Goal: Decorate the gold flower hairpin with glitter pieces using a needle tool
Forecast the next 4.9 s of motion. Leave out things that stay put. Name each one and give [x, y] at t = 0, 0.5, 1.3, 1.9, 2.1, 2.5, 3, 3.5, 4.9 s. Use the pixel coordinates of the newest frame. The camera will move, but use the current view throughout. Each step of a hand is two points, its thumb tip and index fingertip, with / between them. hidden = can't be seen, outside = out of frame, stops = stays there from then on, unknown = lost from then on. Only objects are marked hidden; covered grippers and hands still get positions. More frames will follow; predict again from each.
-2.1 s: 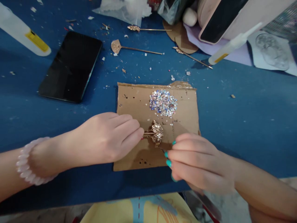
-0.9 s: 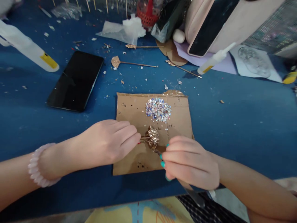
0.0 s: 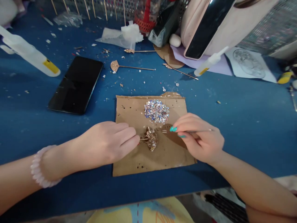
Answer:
metal tweezers: [188, 131] [179, 136] [179, 133] [177, 131] [177, 130] [181, 135] [186, 123] [186, 119] [183, 118]
right hand: [177, 132]/[174, 136] [169, 139]/[167, 141] [168, 135]/[168, 140] [167, 132]/[167, 140] [167, 132]/[167, 139] [167, 134]/[164, 135] [173, 120]/[168, 126] [175, 117]/[170, 123] [175, 118]/[170, 122]

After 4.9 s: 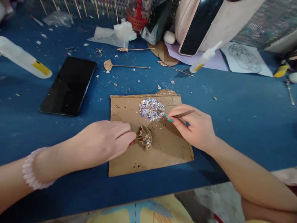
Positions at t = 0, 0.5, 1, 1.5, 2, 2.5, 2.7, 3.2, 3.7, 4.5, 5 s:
metal tweezers: [178, 115] [180, 116] [176, 126] [176, 126] [177, 122] [167, 121] [167, 121] [167, 121] [167, 119] [192, 137] [188, 163]
left hand: [128, 138]/[129, 138] [129, 139]/[130, 139] [129, 139]/[131, 139] [130, 138]/[130, 139] [130, 139]/[131, 139] [131, 139]/[131, 139] [131, 138]/[131, 139] [132, 138]/[131, 139] [131, 138]/[132, 138] [122, 138]/[124, 142] [124, 138]/[124, 143]
right hand: [171, 116]/[165, 121] [172, 115]/[168, 121] [164, 124]/[161, 129] [164, 124]/[161, 127] [163, 121]/[159, 123] [156, 119]/[151, 123] [155, 119]/[151, 123] [155, 119]/[150, 122] [157, 118]/[151, 124] [170, 136]/[166, 140] [166, 164]/[164, 161]

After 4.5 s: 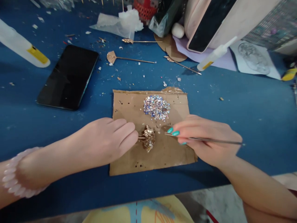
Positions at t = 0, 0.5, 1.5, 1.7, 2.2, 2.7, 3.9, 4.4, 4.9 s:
gold flower hairpin: [146, 138] [148, 141] [148, 145] stops
metal tweezers: [202, 139] [197, 166] [195, 171] [191, 170] [192, 172] [191, 173] [188, 174] [188, 176] [193, 169]
left hand: [124, 136]/[126, 140] [126, 136]/[126, 141] [127, 139]/[128, 144] [128, 140]/[127, 145] [127, 140]/[126, 146] [128, 140]/[127, 145] [127, 140]/[125, 147] stops
right hand: [178, 137]/[173, 141] [172, 166]/[170, 162] [173, 167]/[168, 169] [171, 167]/[168, 171] [171, 172]/[163, 172] [171, 173]/[165, 173] [168, 174]/[164, 174] [170, 174]/[162, 177] [172, 172]/[168, 170]

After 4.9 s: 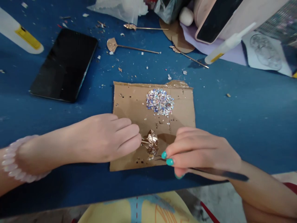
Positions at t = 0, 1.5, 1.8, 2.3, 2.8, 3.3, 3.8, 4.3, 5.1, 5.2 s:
metal tweezers: [200, 168] [193, 120] [190, 119] [188, 121] [187, 123] [186, 121] [183, 119] stops
left hand: [129, 138]/[126, 143] [129, 134]/[127, 140] [129, 134]/[127, 139] [129, 134]/[127, 140] [129, 134]/[127, 140] [128, 135]/[128, 139] stops
right hand: [176, 170]/[171, 168] [176, 118]/[173, 125] [174, 117]/[171, 125] [174, 119]/[171, 128] [173, 120]/[168, 127] stops

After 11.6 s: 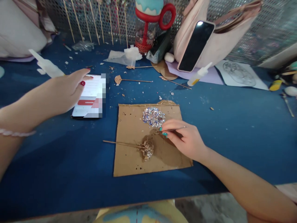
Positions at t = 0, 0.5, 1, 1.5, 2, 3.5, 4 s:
metal tweezers: [171, 129] [170, 129] [169, 130] [169, 130] [170, 130] [171, 129] [193, 127]
left hand: [83, 84]/[87, 70] [84, 83]/[90, 79] [86, 85]/[90, 77] [83, 84]/[89, 80] [82, 84]/[89, 79] unknown
right hand: [165, 129]/[163, 136] [164, 129]/[161, 134] [164, 129]/[161, 134] [164, 129]/[161, 135] [164, 130]/[161, 135] [164, 130]/[161, 135] [180, 126]/[176, 127]

